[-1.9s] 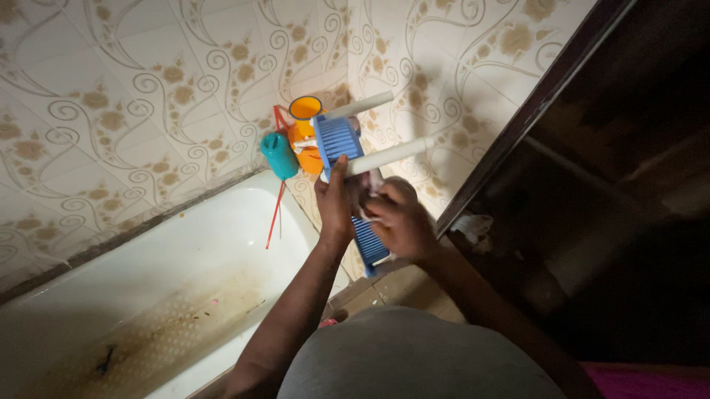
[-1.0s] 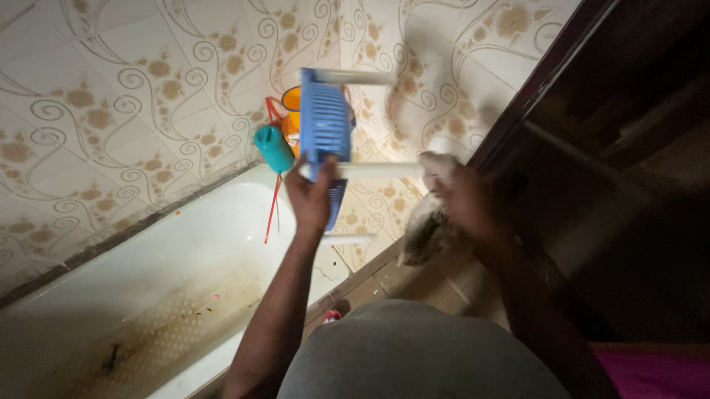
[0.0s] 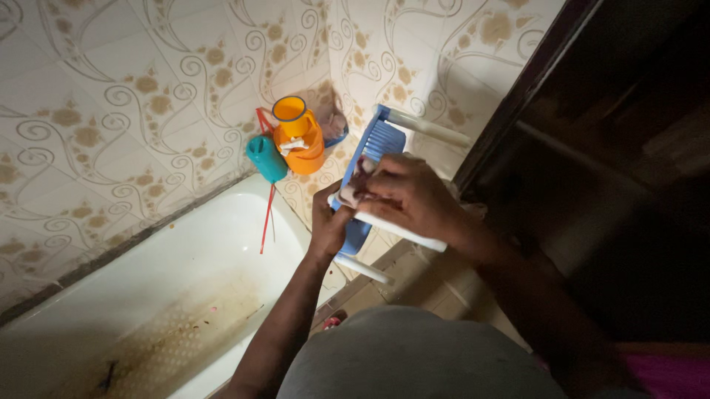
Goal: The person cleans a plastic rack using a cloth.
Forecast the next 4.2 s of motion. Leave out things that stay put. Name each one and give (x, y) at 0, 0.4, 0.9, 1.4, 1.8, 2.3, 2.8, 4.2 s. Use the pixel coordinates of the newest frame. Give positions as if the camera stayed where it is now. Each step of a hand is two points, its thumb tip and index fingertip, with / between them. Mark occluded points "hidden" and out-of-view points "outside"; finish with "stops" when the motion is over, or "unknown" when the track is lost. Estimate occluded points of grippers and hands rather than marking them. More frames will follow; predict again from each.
blue plastic rack with white legs: (364, 177) (357, 171) (354, 216) (366, 208) (354, 206) (369, 198) (359, 200) (349, 202)
pale pinkish cloth: (361, 183) (390, 202) (397, 219) (388, 192) (364, 194) (396, 215) (379, 180) (429, 224)
left hand: (357, 205)/(360, 190) (362, 200)/(360, 192) (349, 182)/(361, 170) (358, 179)/(361, 177) (337, 162)/(346, 170) (366, 176)/(362, 167) (345, 169)/(343, 161) (368, 174)/(361, 189)
right hand: (372, 195)/(370, 178) (385, 160)/(388, 152) (376, 174)/(380, 175) (376, 169)/(383, 155) (364, 212)/(369, 199) (381, 173)/(381, 157) (370, 206)/(365, 192) (383, 205)/(381, 182)

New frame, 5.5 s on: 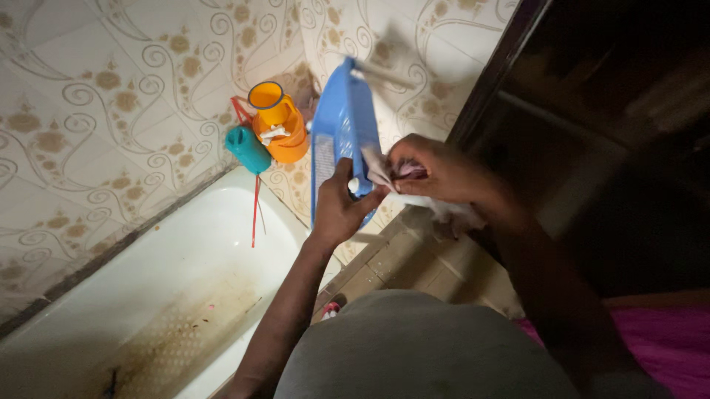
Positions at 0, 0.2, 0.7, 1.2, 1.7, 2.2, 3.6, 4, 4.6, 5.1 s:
blue plastic rack with white legs: (346, 144) (354, 133) (364, 131) (376, 140) (395, 139) (401, 139) (397, 138) (386, 138) (362, 143) (365, 131)
pale pinkish cloth: (427, 197) (419, 207) (429, 234) (437, 155) (420, 150) (435, 150) (389, 179) (402, 167) (354, 184) (381, 188)
left hand: (383, 189)/(358, 176) (385, 197)/(370, 169) (364, 187)/(353, 168) (346, 196)/(343, 175) (360, 199)/(360, 181) (366, 198)/(365, 182) (365, 201)/(358, 185) (358, 196)/(353, 180) (342, 196)/(341, 183) (319, 190)/(321, 181)
right hand: (402, 187)/(400, 158) (402, 205)/(391, 186) (434, 221)/(424, 196) (460, 120)/(459, 98) (411, 126)/(424, 93) (430, 115)/(438, 95) (378, 176)/(379, 165) (372, 191)/(364, 180) (353, 183)/(348, 172) (354, 190)/(349, 175)

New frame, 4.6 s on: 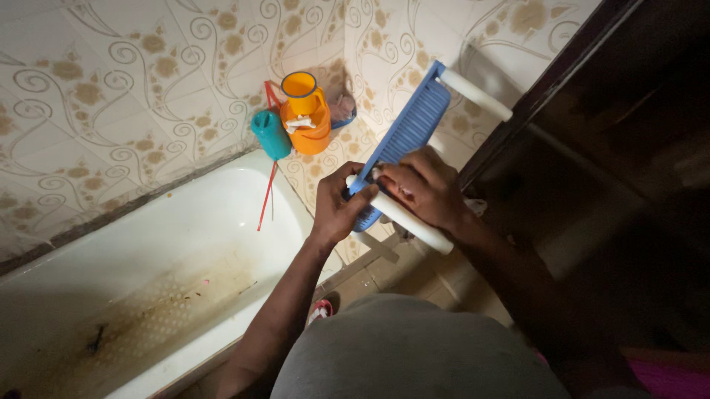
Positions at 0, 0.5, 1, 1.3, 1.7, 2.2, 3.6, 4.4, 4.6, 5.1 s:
blue plastic rack with white legs: (402, 142) (408, 130) (405, 150) (405, 150) (401, 149) (382, 149) (385, 152) (383, 138) (390, 137) (368, 135)
pale pinkish cloth: (388, 180) (416, 188) (434, 165) (443, 169) (385, 163) (421, 161) (431, 144) (400, 182) (386, 187) (386, 224)
left hand: (373, 189)/(373, 177) (354, 179)/(355, 171) (364, 190)/(362, 178) (372, 195)/(358, 176) (365, 193)/(354, 176) (348, 185)/(350, 184) (324, 181)/(334, 173) (314, 158)/(336, 149) (318, 155)/(338, 152) (296, 148)/(319, 137)
right hand: (386, 179)/(386, 167) (388, 186)/(388, 169) (439, 130)/(433, 124) (441, 125)/(437, 114) (404, 174)/(399, 163) (434, 142)/(433, 126) (449, 109)/(447, 96) (380, 165)/(387, 139) (375, 186)/(371, 167) (394, 225)/(385, 216)

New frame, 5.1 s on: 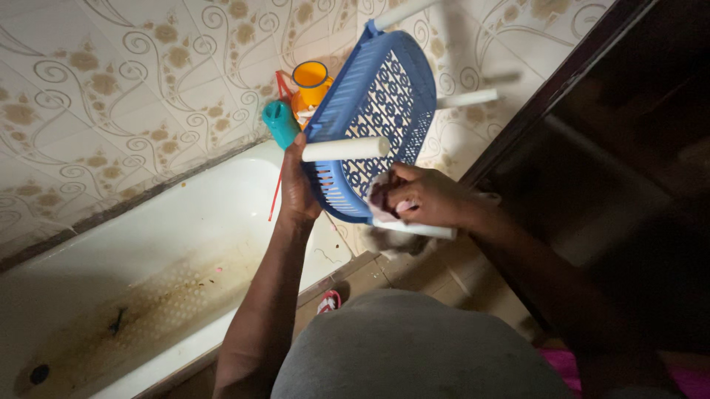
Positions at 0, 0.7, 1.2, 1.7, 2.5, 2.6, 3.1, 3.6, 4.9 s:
blue plastic rack with white legs: (373, 124) (375, 118) (363, 116) (351, 128) (356, 103) (353, 102) (349, 105) (340, 143) (347, 144)
pale pinkish cloth: (390, 216) (425, 187) (397, 239) (402, 220) (407, 224) (402, 225) (393, 229) (404, 213) (415, 207)
left hand: (298, 137)/(324, 126) (280, 135)/(317, 119) (264, 126)/(300, 99) (257, 133)/(289, 103) (246, 131)/(289, 108) (243, 132)/(288, 108) (236, 134)/(286, 107) (255, 129)/(297, 110) (336, 147)/(357, 138)
right hand: (398, 217)/(390, 208) (425, 163)/(423, 159) (421, 203)/(424, 161) (400, 212)/(406, 169) (423, 205)/(430, 166) (425, 205)/(430, 159) (421, 205)/(428, 155) (409, 189)/(412, 168) (397, 191)/(402, 181)

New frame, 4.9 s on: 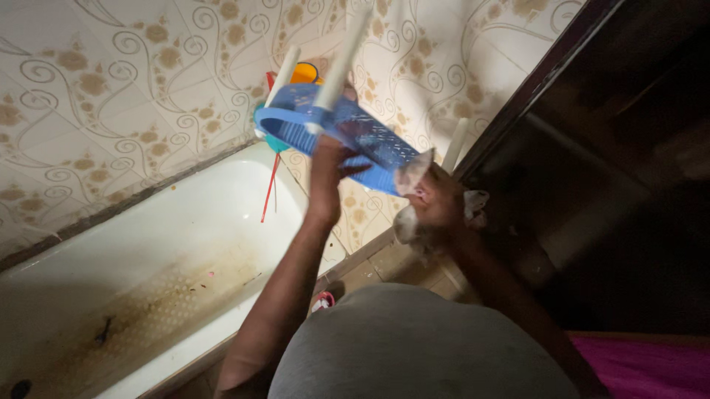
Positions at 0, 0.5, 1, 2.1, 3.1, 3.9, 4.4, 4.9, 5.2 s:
blue plastic rack with white legs: (344, 139) (329, 143) (325, 133) (342, 118) (357, 123) (317, 117) (302, 111) (306, 116) (309, 122)
pale pinkish cloth: (413, 199) (405, 210) (414, 213) (385, 198) (399, 195) (376, 223) (378, 228) (390, 227) (385, 225)
left hand: (334, 141)/(353, 132) (329, 141)/(334, 133) (334, 142)/(347, 123) (321, 133)/(347, 116) (350, 145)/(369, 128) (298, 123)/(315, 112) (286, 100)/(292, 88) (252, 102)/(264, 93) (244, 108)/(258, 95)
right hand: (394, 184)/(399, 174) (420, 155)/(420, 172) (348, 145)/(342, 114) (376, 168)/(398, 120) (403, 119)/(407, 92) (362, 197)/(357, 171) (363, 206)/(367, 179) (377, 214)/(385, 202) (388, 201)/(414, 178)

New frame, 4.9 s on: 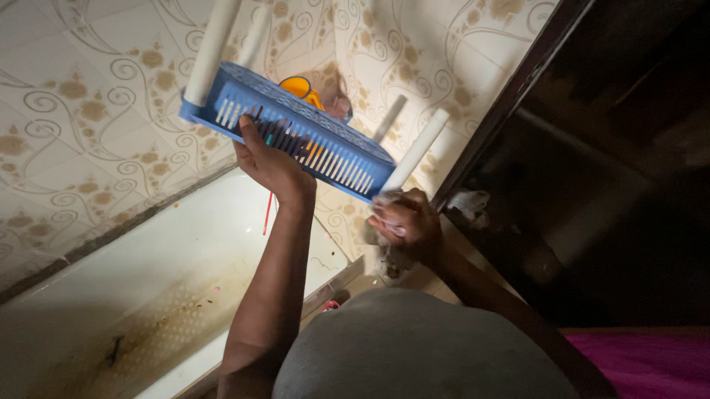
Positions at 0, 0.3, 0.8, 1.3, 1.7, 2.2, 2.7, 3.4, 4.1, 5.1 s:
blue plastic rack with white legs: (294, 131) (298, 136) (300, 153) (307, 159) (317, 159) (319, 157) (329, 159) (341, 156) (325, 164) (331, 166)
pale pinkish cloth: (386, 233) (380, 231) (382, 223) (385, 214) (383, 213) (378, 234) (379, 229) (376, 230) (394, 234) (376, 226)
left hand: (241, 122)/(253, 112) (235, 128)/(249, 115) (333, 158)/(335, 157) (322, 156)/(327, 160) (333, 155)/(340, 156) (304, 146)/(315, 142) (310, 150)/(323, 142) (323, 146)/(325, 134) (281, 144)/(293, 130) (319, 151)/(338, 153)
right hand: (373, 220)/(380, 209) (382, 207)/(405, 182) (367, 201)/(373, 179) (387, 185)/(385, 162) (382, 186)/(383, 168) (379, 210)/(374, 212) (366, 218)/(373, 189) (364, 217)/(368, 194) (394, 217)/(398, 192) (386, 187)/(374, 180)

